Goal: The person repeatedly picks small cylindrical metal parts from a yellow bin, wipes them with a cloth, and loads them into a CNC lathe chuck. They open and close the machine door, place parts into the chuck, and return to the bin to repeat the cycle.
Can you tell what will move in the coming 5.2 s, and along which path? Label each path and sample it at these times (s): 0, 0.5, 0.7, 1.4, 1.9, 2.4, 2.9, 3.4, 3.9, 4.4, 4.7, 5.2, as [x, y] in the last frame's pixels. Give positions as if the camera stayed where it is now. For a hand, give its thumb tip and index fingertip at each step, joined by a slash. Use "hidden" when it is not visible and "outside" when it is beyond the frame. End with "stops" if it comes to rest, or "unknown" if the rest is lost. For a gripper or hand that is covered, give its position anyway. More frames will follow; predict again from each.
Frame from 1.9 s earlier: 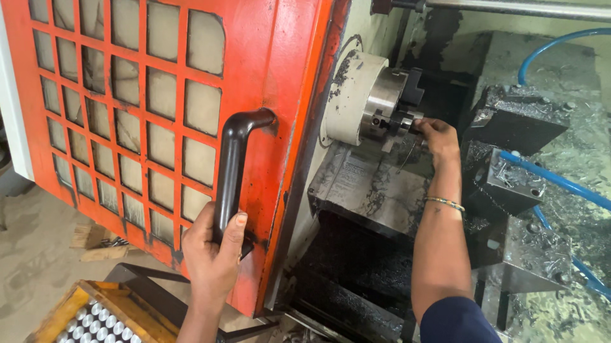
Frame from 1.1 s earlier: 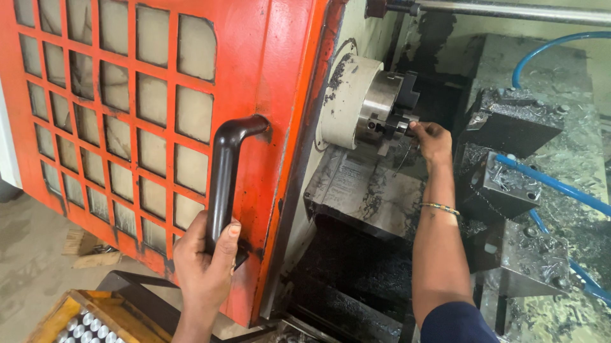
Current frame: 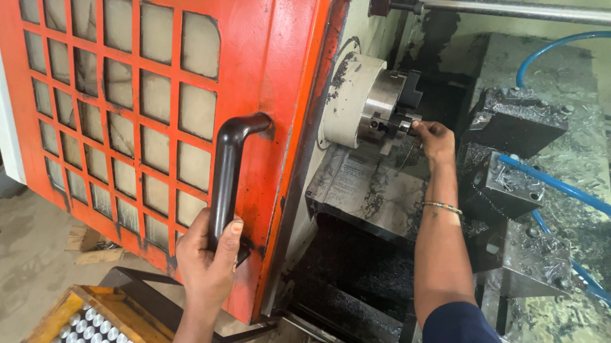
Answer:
orange sliding lathe door: [159, 129] [160, 130] [159, 128] [162, 131] [160, 126] [157, 121] [159, 128] [147, 169] [133, 180] [140, 133] [144, 133] [145, 129]
left hand: [238, 221]/[234, 227] [239, 220]/[236, 226] [240, 221]/[235, 227] [242, 217]/[236, 224] [236, 215]/[234, 221] [231, 215]/[231, 221] [239, 203]/[237, 209] [248, 203]/[239, 201] [251, 209]/[242, 194] [232, 213]/[225, 219] stops
right hand: [414, 123]/[416, 125] [415, 123]/[416, 126] [415, 123]/[416, 126] [416, 120]/[415, 123] [431, 119]/[425, 123] [411, 117]/[414, 116] [412, 118]/[417, 117] [431, 111]/[426, 117] [433, 112]/[429, 119] [421, 121]/[417, 130] [421, 121]/[416, 133] [417, 126]/[420, 121]

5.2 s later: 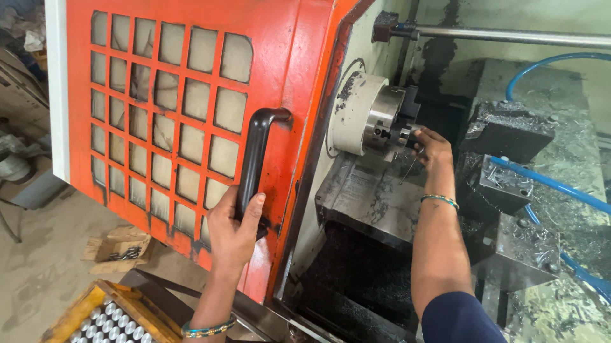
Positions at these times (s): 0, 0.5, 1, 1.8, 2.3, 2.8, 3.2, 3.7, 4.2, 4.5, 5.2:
orange sliding lathe door: [193, 124] [192, 124] [193, 133] [194, 130] [196, 133] [192, 134] [175, 122] [224, 125] [295, 135] [326, 152] [363, 180]
small cylindrical metal blank: [411, 136] [415, 132] [414, 136] [415, 135] [411, 140] [408, 142] [385, 124] hidden hidden hidden hidden
shiny machined metal cylinder: hidden hidden hidden hidden hidden hidden [388, 247] hidden hidden hidden outside
left hand: [262, 194]/[256, 204] [264, 199]/[258, 205] [264, 205]/[261, 212] [264, 206]/[260, 211] [268, 207]/[264, 213] [268, 209]/[266, 214] [251, 195]/[263, 194] [254, 188]/[262, 184] [342, 218]/[347, 213] [400, 252]/[406, 246] [493, 305]/[502, 286]
right hand: [418, 132]/[420, 128] [421, 124]/[418, 134] [420, 126]/[419, 134] [422, 128]/[420, 136] [418, 131]/[417, 138] [415, 137]/[421, 143] [391, 221]/[385, 227] outside outside outside outside

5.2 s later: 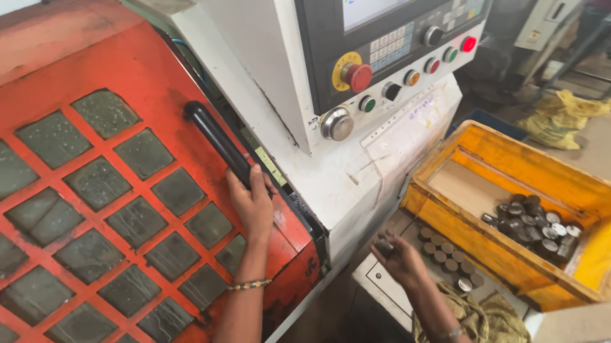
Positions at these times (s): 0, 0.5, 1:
orange sliding lathe door: [129, 186] [117, 201] [117, 201]
shiny machined metal cylinder: [384, 248] [376, 230] [289, 306]
left hand: [256, 168]/[252, 160] [294, 227]/[278, 213] [305, 308]/[280, 289]
right hand: [390, 239]/[385, 228] [389, 227]/[367, 227] [293, 271]/[282, 302]

